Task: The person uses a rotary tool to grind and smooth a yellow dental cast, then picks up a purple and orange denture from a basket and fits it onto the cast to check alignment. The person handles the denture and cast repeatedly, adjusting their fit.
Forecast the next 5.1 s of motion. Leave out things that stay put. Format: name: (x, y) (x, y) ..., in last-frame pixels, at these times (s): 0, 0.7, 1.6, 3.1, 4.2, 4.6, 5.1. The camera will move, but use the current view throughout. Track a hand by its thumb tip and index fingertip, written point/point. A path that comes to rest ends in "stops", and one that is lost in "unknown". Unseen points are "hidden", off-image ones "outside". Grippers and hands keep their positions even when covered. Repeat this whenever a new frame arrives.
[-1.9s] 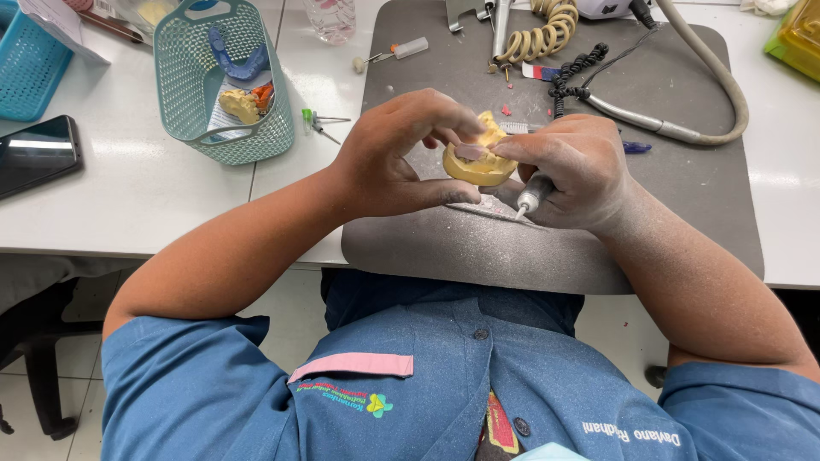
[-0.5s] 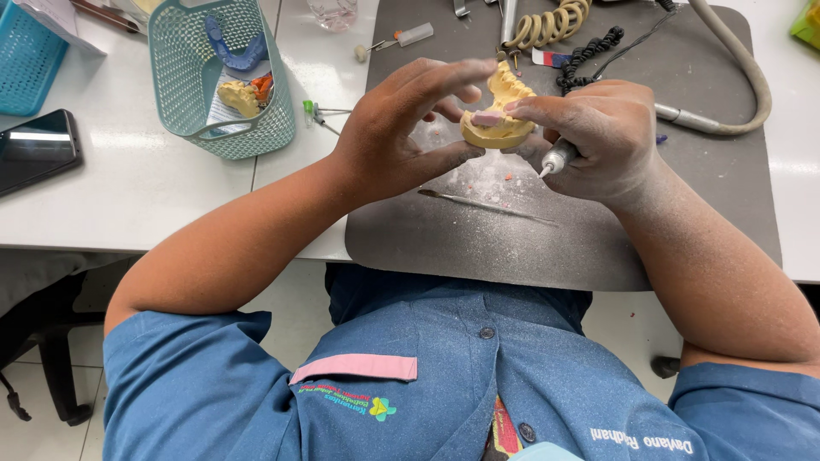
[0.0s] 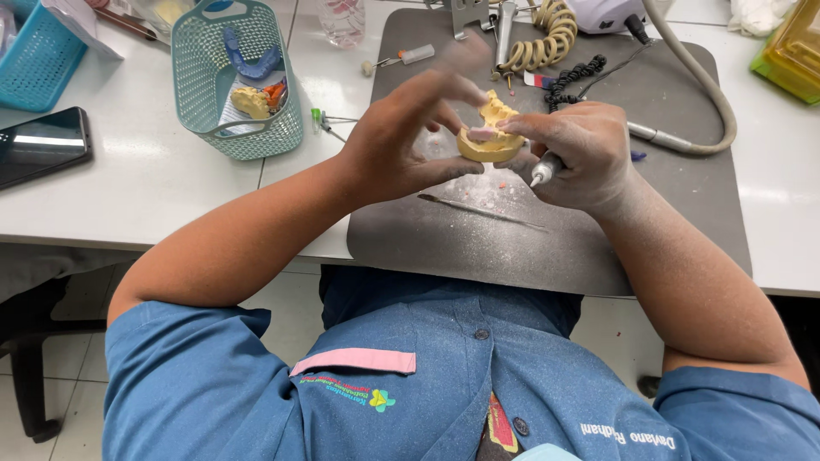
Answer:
yellow dental cast with pink denture piece: (491, 134) (493, 137) (495, 138) (467, 123) (481, 141) (483, 138) (485, 146)
corded rotary handpiece: (547, 168) (555, 162) (556, 162) (546, 144) (547, 154) (545, 155) (541, 161)
left hand: (475, 173)/(487, 82) (476, 171)/(486, 114) (483, 171)/(482, 130) (480, 161)/(479, 83) (483, 192)/(476, 116) (481, 196)/(479, 103) (472, 213)/(479, 103)
right hand: (494, 153)/(510, 122) (499, 156)/(511, 123) (499, 170)/(507, 127) (504, 139)/(520, 126) (497, 158)/(517, 119) (496, 179)/(517, 115) (493, 181)/(518, 119)

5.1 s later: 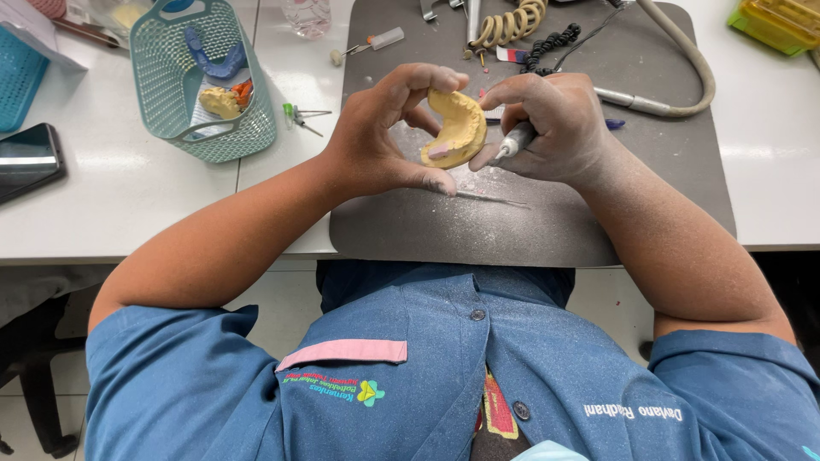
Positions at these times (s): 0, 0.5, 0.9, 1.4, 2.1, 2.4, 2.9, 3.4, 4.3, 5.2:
yellow dental cast with pink denture piece: (456, 129) (450, 127) (449, 111) (448, 110) (445, 115) (446, 116) (446, 119) (438, 132) (444, 133) (443, 128)
corded rotary handpiece: (515, 141) (514, 134) (511, 123) (512, 127) (514, 132) (516, 136) (516, 142) (509, 174) (497, 182) (514, 174)
left hand: (449, 199)/(446, 85) (450, 186)/(453, 84) (450, 152)/(451, 71) (451, 147)/(448, 69) (449, 144)/(451, 71) (448, 159)/(448, 60) (449, 157)/(443, 56) (460, 192)/(445, 90) (466, 197)/(454, 95) (458, 203)/(450, 84)
right hand: (469, 166)/(488, 100) (463, 157)/(480, 100) (465, 139)/(484, 84) (464, 144)/(478, 92) (465, 141)/(483, 100) (465, 146)/(483, 105) (465, 148)/(482, 106) (461, 176)/(467, 136) (452, 171)/(460, 153) (464, 165)/(478, 142)

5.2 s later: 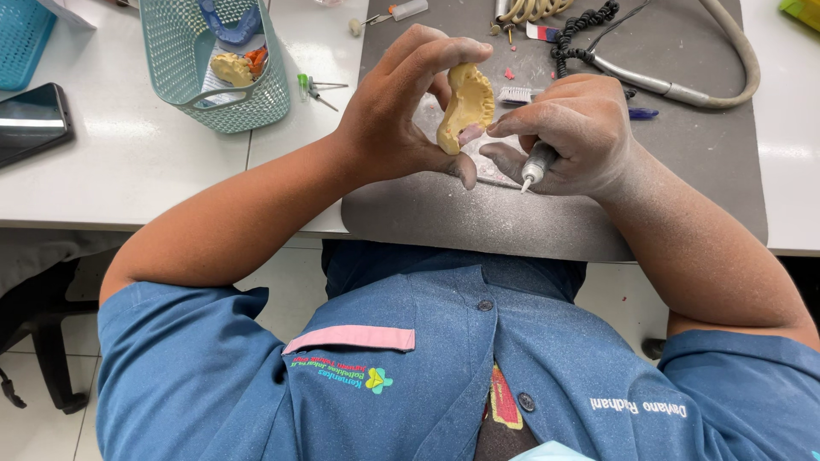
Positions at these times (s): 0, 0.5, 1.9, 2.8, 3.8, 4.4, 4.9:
yellow dental cast with pink denture piece: (466, 109) (472, 116) (483, 108) (480, 109) (484, 105) (487, 112) (487, 103)
corded rotary handpiece: (538, 163) (532, 162) (533, 144) (530, 149) (533, 152) (534, 151) (533, 135)
left hand: (476, 192)/(477, 61) (477, 190)/(487, 76) (464, 114)/(466, 99) (460, 117)/(462, 106) (461, 120)/(468, 109) (466, 113)/(473, 107) (468, 106)/(473, 98)
right hand: (485, 150)/(502, 127) (469, 157)/(489, 131) (480, 130)/(499, 99) (481, 137)/(493, 101) (482, 136)/(494, 102) (492, 126)/(499, 100) (493, 123)/(497, 88)

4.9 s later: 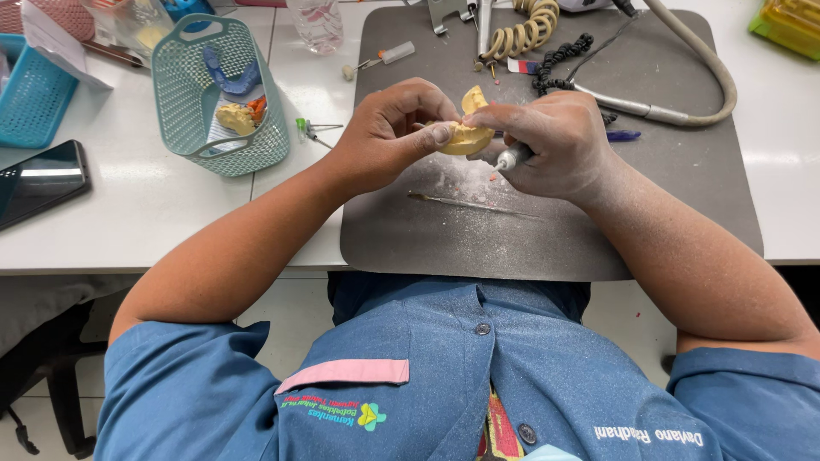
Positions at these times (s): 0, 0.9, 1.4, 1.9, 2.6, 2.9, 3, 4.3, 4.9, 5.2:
yellow dental cast with pink denture piece: (466, 129) (461, 129) (456, 146) (436, 149) (415, 162) (439, 173) (441, 176) (448, 182) stops
corded rotary handpiece: (512, 156) (513, 161) (523, 175) (499, 191) (502, 161) (497, 154) (498, 154) (492, 163) stops
left hand: (448, 133)/(453, 126) (455, 163)/(453, 125) (452, 193)/(457, 79) (387, 127)/(478, 101) (396, 101)/(455, 166) (426, 128)/(450, 176) (432, 130)/(453, 174) (447, 148)/(448, 195) (446, 150)/(444, 195) (446, 148)/(441, 195)
right hand: (475, 147)/(474, 115) (474, 150)/(474, 120) (471, 170)/(473, 141) (448, 189)/(458, 161) (470, 187)/(496, 150) (452, 192)/(509, 154) (447, 187)/(507, 152) (452, 198)/(514, 167) (448, 204)/(517, 172) (450, 206)/(519, 173)

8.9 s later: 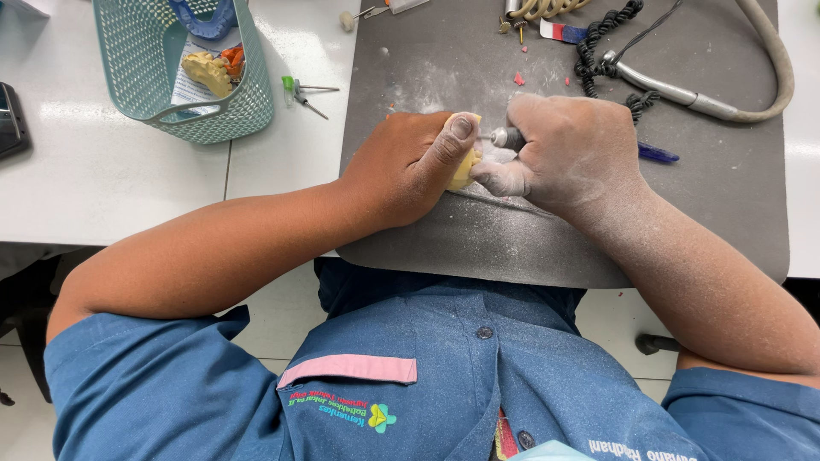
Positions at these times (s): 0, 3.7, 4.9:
corded rotary handpiece: (509, 138) (544, 118) outside
right hand: (466, 185)/(539, 152) (537, 145)/(553, 107) (590, 12)/(585, 5)

